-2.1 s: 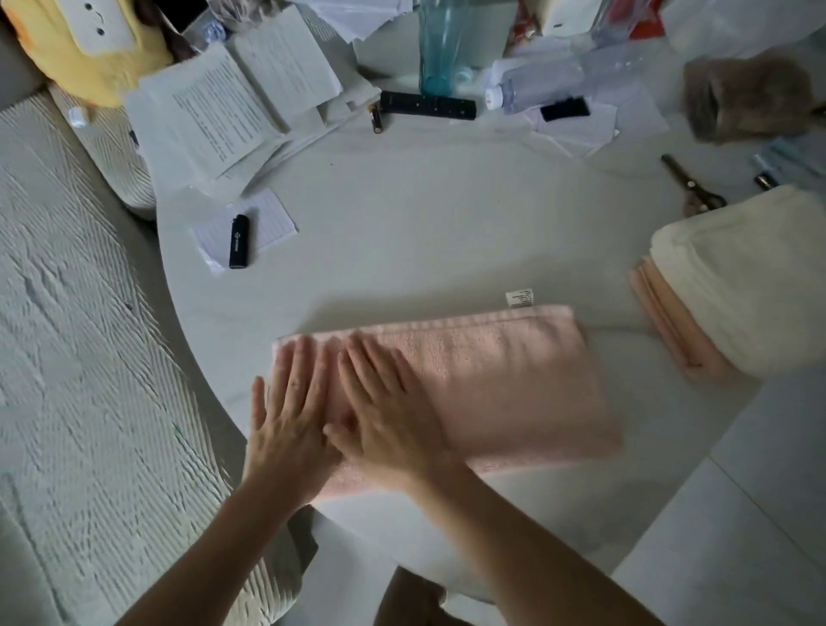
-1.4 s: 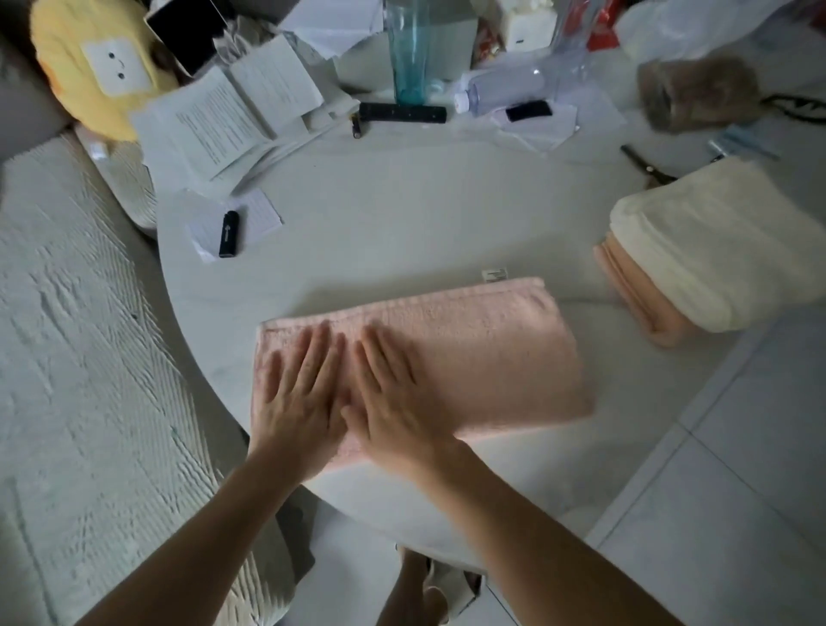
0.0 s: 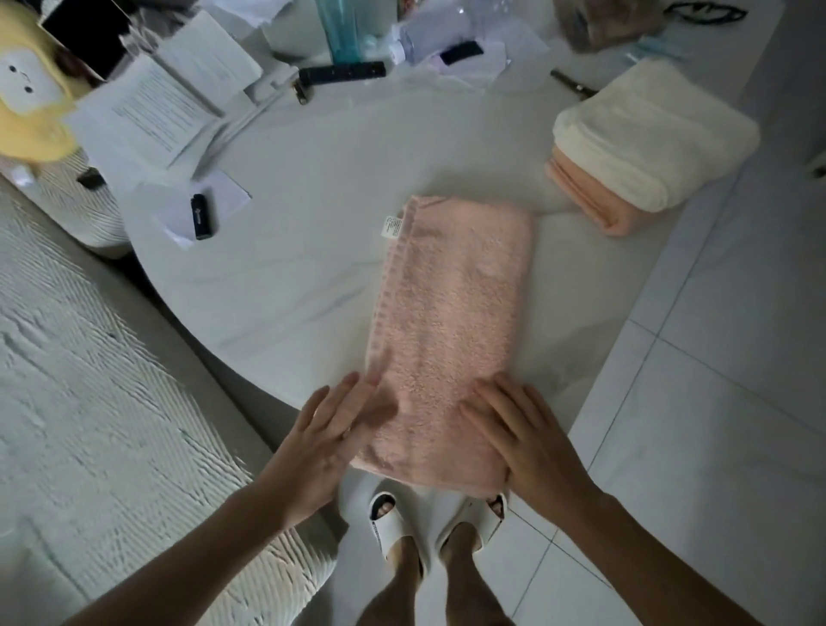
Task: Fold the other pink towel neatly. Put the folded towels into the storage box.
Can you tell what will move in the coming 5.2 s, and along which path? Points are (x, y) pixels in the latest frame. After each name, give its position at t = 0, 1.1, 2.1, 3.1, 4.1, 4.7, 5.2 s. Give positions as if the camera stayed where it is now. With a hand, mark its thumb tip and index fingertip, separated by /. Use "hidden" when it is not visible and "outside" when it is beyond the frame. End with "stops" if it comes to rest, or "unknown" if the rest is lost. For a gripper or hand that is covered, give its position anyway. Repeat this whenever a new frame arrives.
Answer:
pink towel with white tag: (447, 341) (446, 326) (442, 322) (569, 239) (652, 128) outside outside
cream white towel: (652, 134) (652, 134) (652, 134) (652, 134) (670, 204) outside outside
left hand: (335, 447)/(388, 404) (417, 258)/(412, 241) (412, 265)/(405, 232) (488, 203)/(493, 236) (625, 127)/(617, 162) outside outside
right hand: (496, 455)/(467, 400) (488, 263)/(508, 252) (482, 291)/(518, 261) (658, 195)/(652, 192) (728, 61)/(674, 117) outside outside

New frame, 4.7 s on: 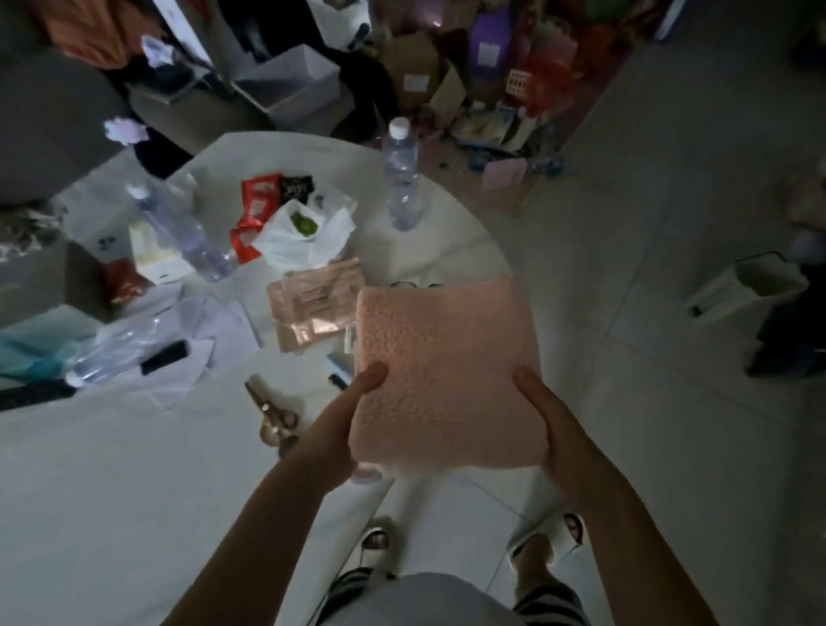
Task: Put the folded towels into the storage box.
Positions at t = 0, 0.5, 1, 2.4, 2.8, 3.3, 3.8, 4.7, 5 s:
pink towel with white tag: (448, 376) (779, 269) (767, 96) outside outside (189, 64) (188, 78) (191, 53) (259, 57)
cream white towel: (419, 471) (756, 345) (767, 150) outside (260, 1) hidden hidden (195, 88) (195, 88)
left hand: (387, 371)/(410, 377) (734, 247)/(728, 261) (740, 83)/(727, 112) outside outside/(233, 2) (160, 53)/(176, 83) (164, 78)/(168, 94) (165, 43)/(169, 63) (234, 44)/(224, 43)
right hand: (512, 368)/(483, 369) outside/(824, 269) outside/(806, 85) outside outside (199, 39)/(205, 58) (198, 54)/(203, 62) (201, 35)/(204, 44) (279, 57)/(277, 60)

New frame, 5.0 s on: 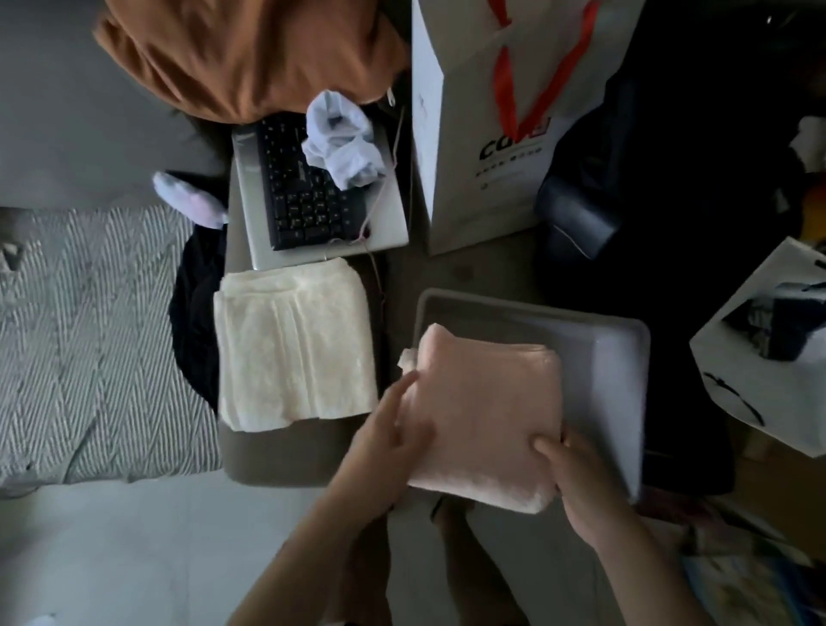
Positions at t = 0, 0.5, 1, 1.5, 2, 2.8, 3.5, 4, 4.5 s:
pink towel with white tag: (484, 416) (475, 397) stops
cream white towel: (297, 343) (297, 343) (297, 343) (299, 341) (299, 356) (554, 434) (568, 413) stops
left hand: (433, 417)/(424, 367) (468, 437)/(469, 392) (454, 433)/(446, 392) (278, 370)/(250, 334) (239, 364)/(245, 365) (520, 434)/(499, 421) (528, 427)/(543, 432) (530, 441)/(512, 405) (519, 450)/(527, 410)
right hand: (530, 444)/(524, 422) (512, 399)/(509, 405) (498, 404)/(503, 404) (355, 358)/(356, 350) (346, 361)/(349, 366) (598, 474)/(591, 443) (540, 413)/(554, 397) (536, 404)/(562, 396) (524, 404)/(558, 370)

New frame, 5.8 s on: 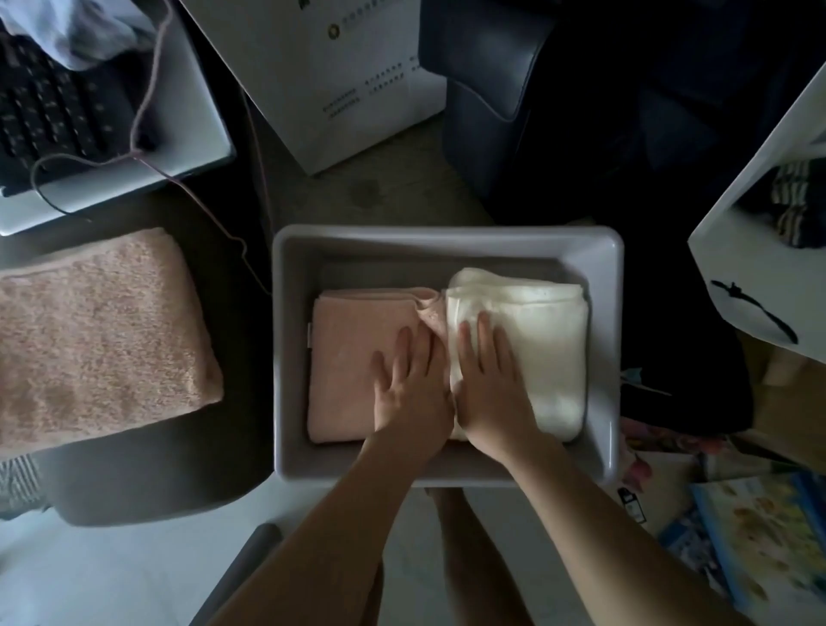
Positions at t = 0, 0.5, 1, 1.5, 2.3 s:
peach orange towel: (101, 338) (101, 338) (140, 419) (386, 381) (377, 416)
left hand: (449, 388)/(438, 330) (8, 407)/outside (37, 460)/(68, 442) (314, 430)/(308, 361) (384, 506)/(377, 440)
right hand: (455, 384)/(470, 323) (174, 378)/(200, 342) (202, 428)/(224, 398) (458, 424)/(466, 426) (509, 394)/(517, 362)

